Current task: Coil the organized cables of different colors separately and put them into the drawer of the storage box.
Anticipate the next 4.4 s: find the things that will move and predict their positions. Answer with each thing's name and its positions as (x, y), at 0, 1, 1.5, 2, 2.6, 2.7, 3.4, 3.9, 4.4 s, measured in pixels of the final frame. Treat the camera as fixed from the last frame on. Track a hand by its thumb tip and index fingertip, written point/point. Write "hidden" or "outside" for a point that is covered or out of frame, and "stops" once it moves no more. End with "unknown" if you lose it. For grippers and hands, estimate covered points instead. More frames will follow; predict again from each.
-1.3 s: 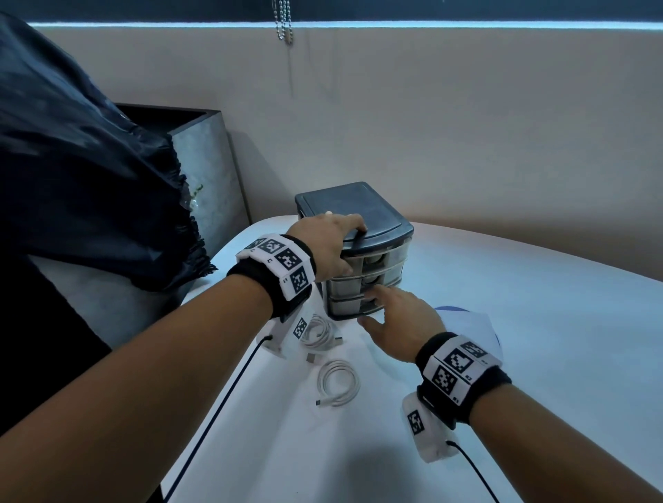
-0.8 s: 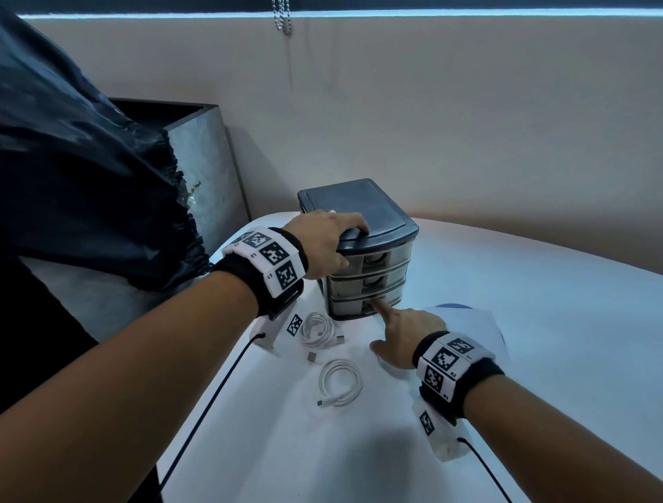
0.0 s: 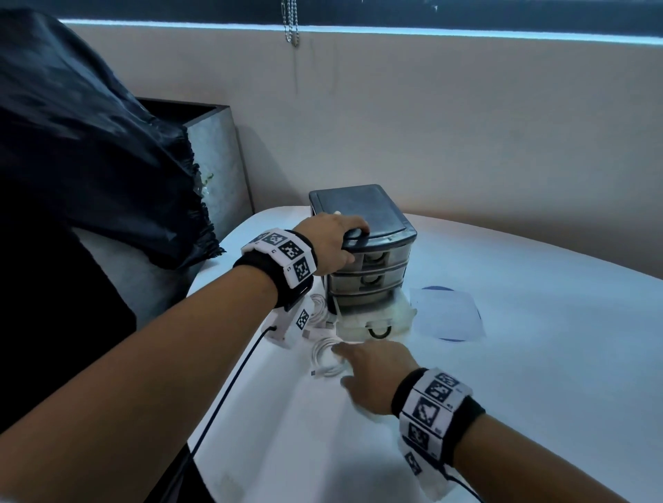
coiled white cable: (327, 357) (361, 311) (351, 310) (359, 306) (368, 302) (368, 302) (368, 302) hidden hidden
bundled white cable: (318, 312) (318, 312) (318, 312) (318, 312) (316, 297) (319, 304) (335, 364) (360, 301) (348, 312)
right hand: (342, 370)/(340, 355) (379, 311)/(376, 315) (353, 309)/(365, 315) (338, 312)/(352, 316) (306, 335)/(304, 309) (310, 338)/(309, 321) (346, 381)/(342, 386) (372, 302)/(375, 311) (352, 321)/(354, 317)

